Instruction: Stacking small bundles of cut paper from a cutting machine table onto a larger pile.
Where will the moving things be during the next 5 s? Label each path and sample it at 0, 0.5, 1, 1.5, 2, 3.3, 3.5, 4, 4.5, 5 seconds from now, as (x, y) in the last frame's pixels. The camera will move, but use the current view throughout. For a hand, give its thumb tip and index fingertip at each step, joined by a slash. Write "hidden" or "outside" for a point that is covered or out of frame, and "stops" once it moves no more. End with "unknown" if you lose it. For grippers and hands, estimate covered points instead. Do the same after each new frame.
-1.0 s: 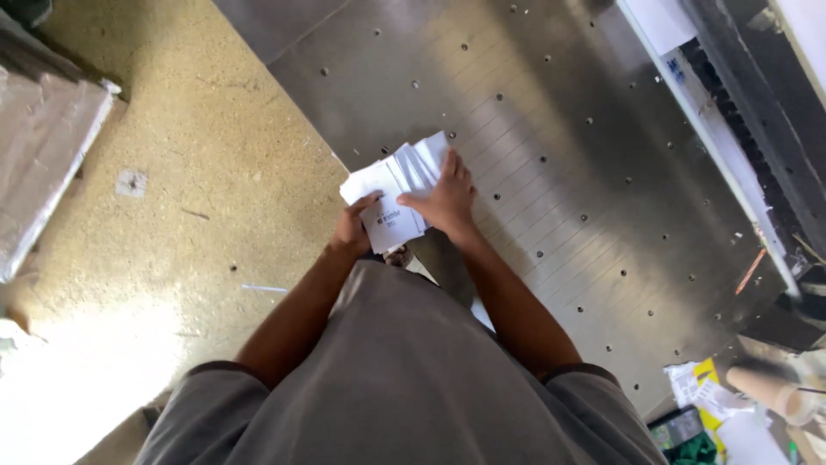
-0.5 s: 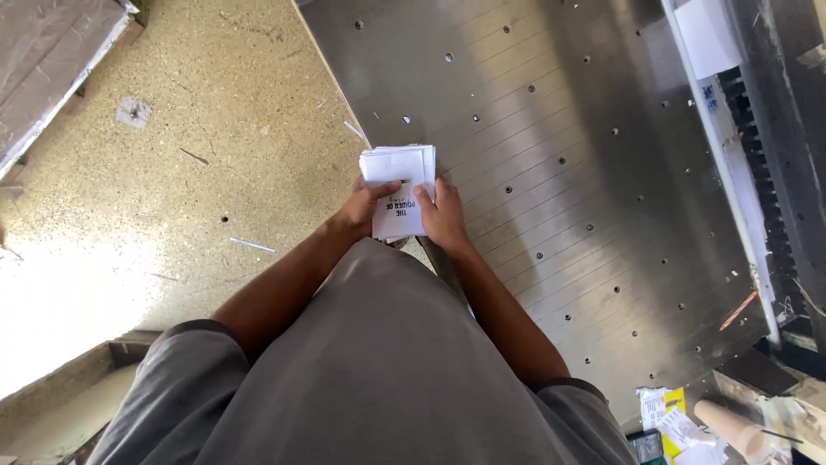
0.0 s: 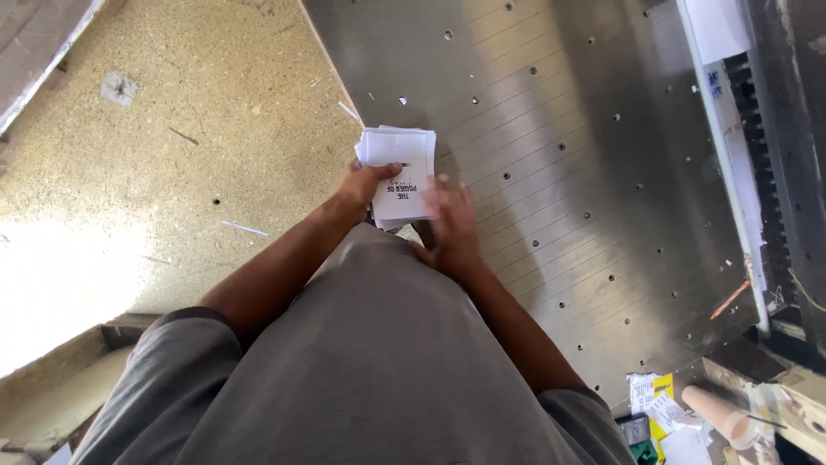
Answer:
bundle of white printed pages: (399, 174) (441, 146) (467, 172) (469, 171) (459, 173) (471, 177) (465, 185) (337, 135) outside outside
left hand: (403, 168)/(384, 163) (400, 119)/(385, 142) (440, 191)/(448, 120) (426, 189)/(442, 118) (431, 185)/(450, 130) (439, 189)/(453, 137) (431, 188)/(439, 140) (289, 120)/(302, 119) outside outside
right hand: (409, 223)/(426, 185) (434, 179)/(470, 156) (465, 203)/(513, 154) (471, 208)/(522, 157) (435, 212)/(475, 126) (466, 197)/(506, 168) (456, 195)/(503, 174) (353, 142)/(384, 133) outside outside

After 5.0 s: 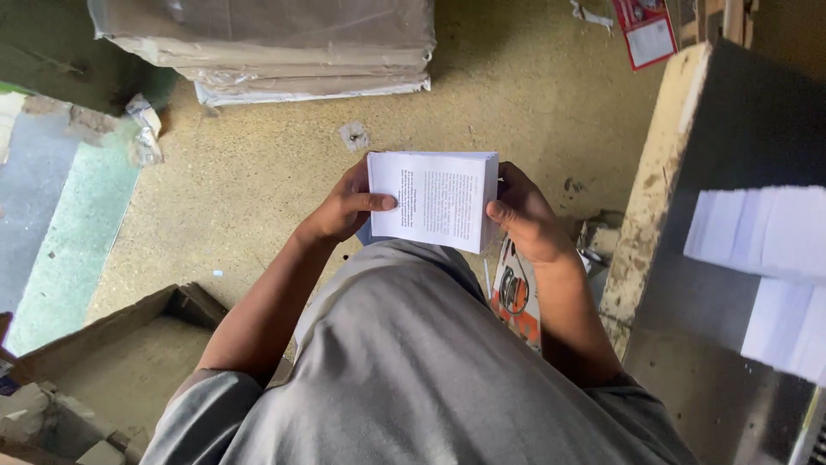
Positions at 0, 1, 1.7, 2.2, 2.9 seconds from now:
bundle of white printed pages: (432, 199) outside outside outside outside
left hand: (403, 204)/(406, 162) (301, 41)/outside outside outside outside
right hand: (484, 198)/(478, 175) (316, 11)/outside outside outside outside

